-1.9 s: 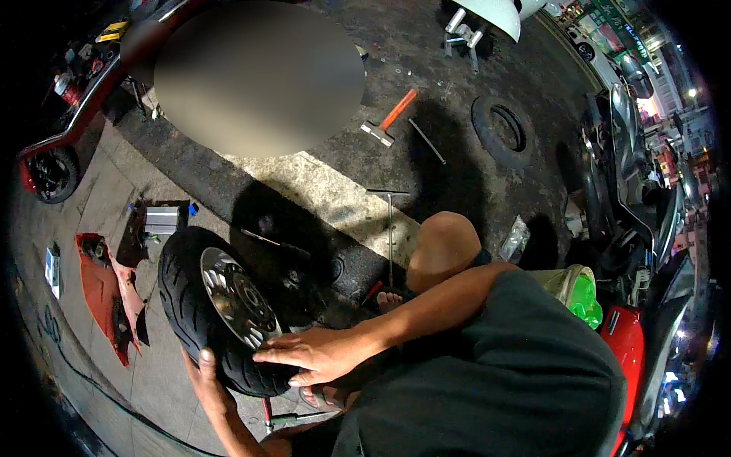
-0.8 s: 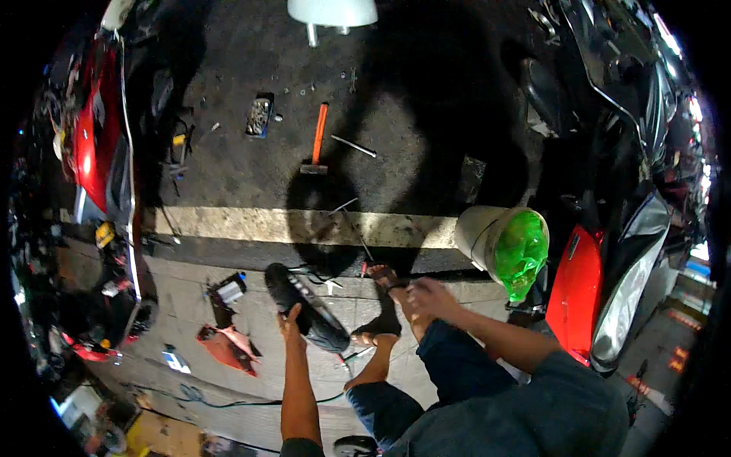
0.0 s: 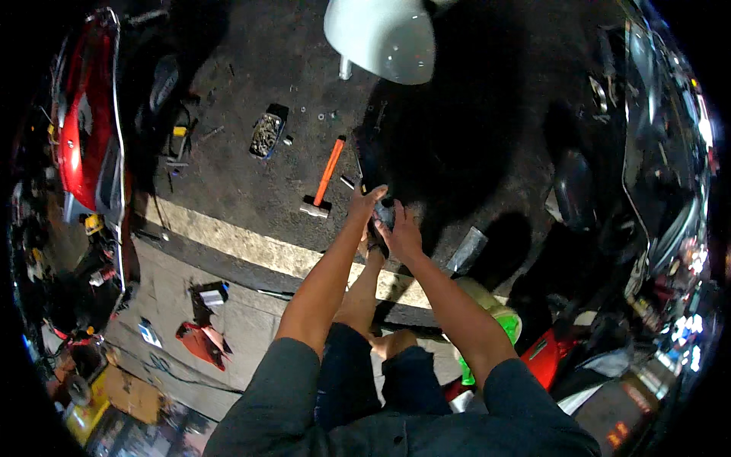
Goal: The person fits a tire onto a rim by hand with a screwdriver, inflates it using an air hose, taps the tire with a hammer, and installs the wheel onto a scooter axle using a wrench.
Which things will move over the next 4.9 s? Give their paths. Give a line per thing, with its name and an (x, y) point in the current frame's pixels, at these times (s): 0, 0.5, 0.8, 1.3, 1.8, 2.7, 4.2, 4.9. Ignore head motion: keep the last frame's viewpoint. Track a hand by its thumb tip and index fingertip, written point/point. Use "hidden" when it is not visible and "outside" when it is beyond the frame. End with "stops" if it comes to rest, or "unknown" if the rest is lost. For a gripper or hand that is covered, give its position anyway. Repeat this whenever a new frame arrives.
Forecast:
scooter wheel with black tire and silver rim: (375, 189) (388, 146) (384, 133) (368, 116) (379, 124) (392, 117) (372, 107) (365, 106)
left hand: (387, 186)/(370, 178) (383, 197)/(384, 197) (361, 210)/(359, 208) (381, 188)/(378, 182) (361, 147)/(356, 140) (412, 155)/(394, 135) (372, 96)/(341, 90) (363, 90)/(338, 88)
right hand: (383, 224)/(405, 200) (399, 153)/(413, 123) (383, 155)/(395, 121) (360, 136)/(370, 106) (397, 124)/(404, 102) (403, 66)/(402, 55) (391, 100)/(391, 104) (391, 36)/(391, 29)

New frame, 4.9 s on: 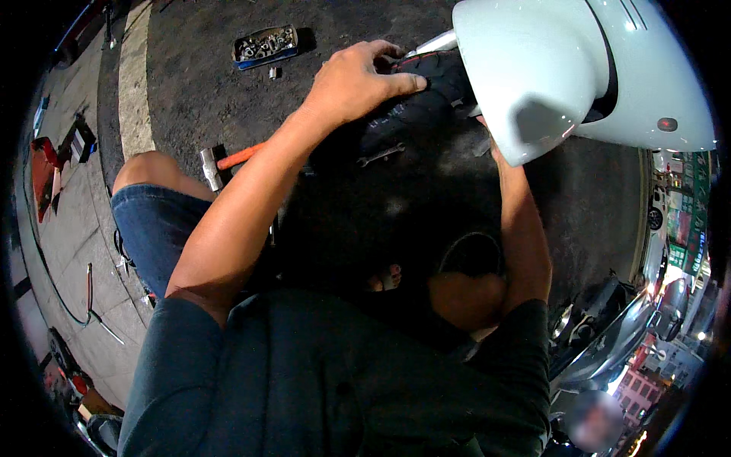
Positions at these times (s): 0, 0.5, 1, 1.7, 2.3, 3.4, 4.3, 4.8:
scooter wheel with black tire and silver rim: (394, 109) (361, 79) (347, 74) (380, 87) (386, 86) (392, 66) (415, 84) (429, 111)
left hand: (421, 84)/(393, 54) (379, 4)/(357, 4) (375, 17)/(352, 9) (337, 108)/(313, 61) (352, 105)/(321, 64) (387, 73)/(385, 73) (424, 91)/(428, 119) (415, 132)/(417, 141)
right hand: (495, 95)/(497, 93) (483, 98)/(498, 91) (481, 103)/(501, 96) (474, 98)/(485, 94) (474, 101)/(489, 94) (479, 96)/(494, 95) (464, 164)/(472, 150) (378, 143)/(387, 143)

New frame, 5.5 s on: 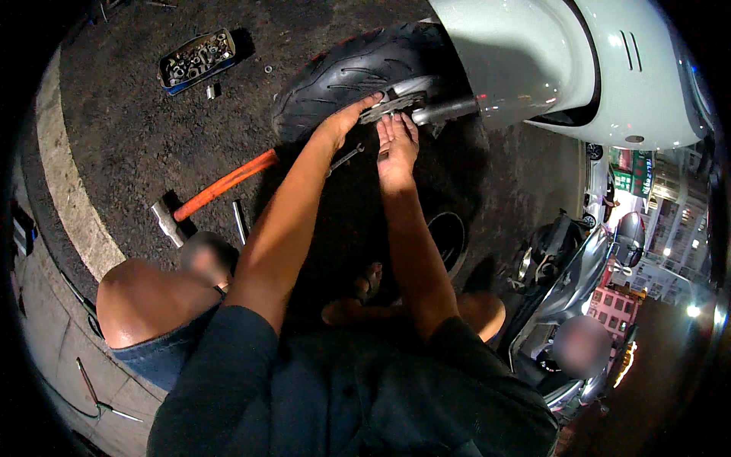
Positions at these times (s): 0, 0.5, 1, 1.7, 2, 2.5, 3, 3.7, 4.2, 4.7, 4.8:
scooter wheel with black tire and silver rim: (368, 82) (365, 84) (364, 81) (368, 83) (366, 81) (363, 83) (365, 82) (383, 96) (386, 96) (381, 88) (384, 88)
long steel axle bolt: (240, 223) (240, 223) (240, 223) (240, 223) (244, 216) (425, 167) (432, 155) (438, 175) stops
left hand: (382, 94)/(373, 105) (377, 95)/(372, 105) (383, 94)/(373, 102) (383, 95)/(365, 105) (383, 98)/(361, 105) (379, 96)/(361, 98) (379, 97)/(363, 99) (383, 113)/(379, 120) (390, 100)/(385, 102) (392, 91)/(386, 89) (395, 92)/(389, 90)
right hand: (397, 115)/(402, 112) (389, 115)/(392, 116) (393, 122)/(386, 124) (246, 267)/(246, 254) (262, 253)/(263, 238) (428, 196)/(423, 204) (436, 183)/(431, 187) (479, 116)/(462, 115) (471, 103)/(453, 106) (467, 95)/(451, 97) (470, 97)/(455, 100)

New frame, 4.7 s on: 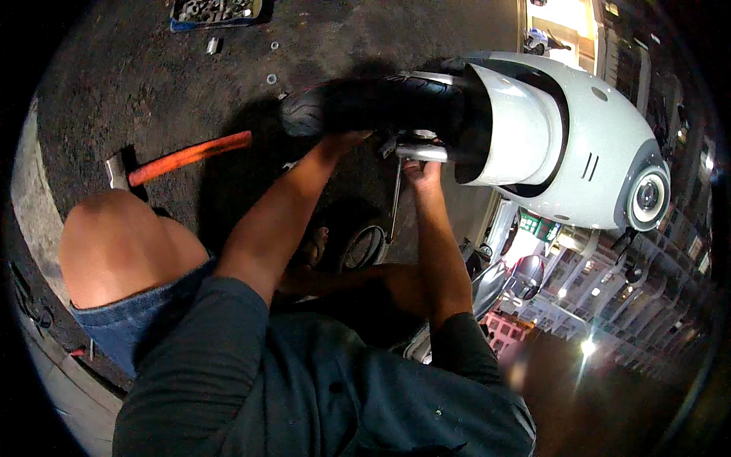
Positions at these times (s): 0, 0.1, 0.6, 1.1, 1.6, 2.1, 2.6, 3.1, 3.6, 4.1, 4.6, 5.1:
scooter wheel with black tire and silver rim: (371, 109) (374, 110) (372, 119) (373, 123) (372, 121) (372, 116) (375, 109) (376, 105) (377, 107) (375, 106) (371, 104) (367, 108)
left hand: (385, 118)/(371, 108) (387, 121)/(375, 111) (396, 126)/(383, 112) (396, 130)/(383, 117) (383, 128)/(373, 118) (390, 125)/(380, 114) (396, 120)/(388, 106) (403, 116)/(395, 99) (400, 120)/(394, 100) (395, 119)/(390, 100) (372, 119)/(363, 115) (369, 126)/(363, 127)

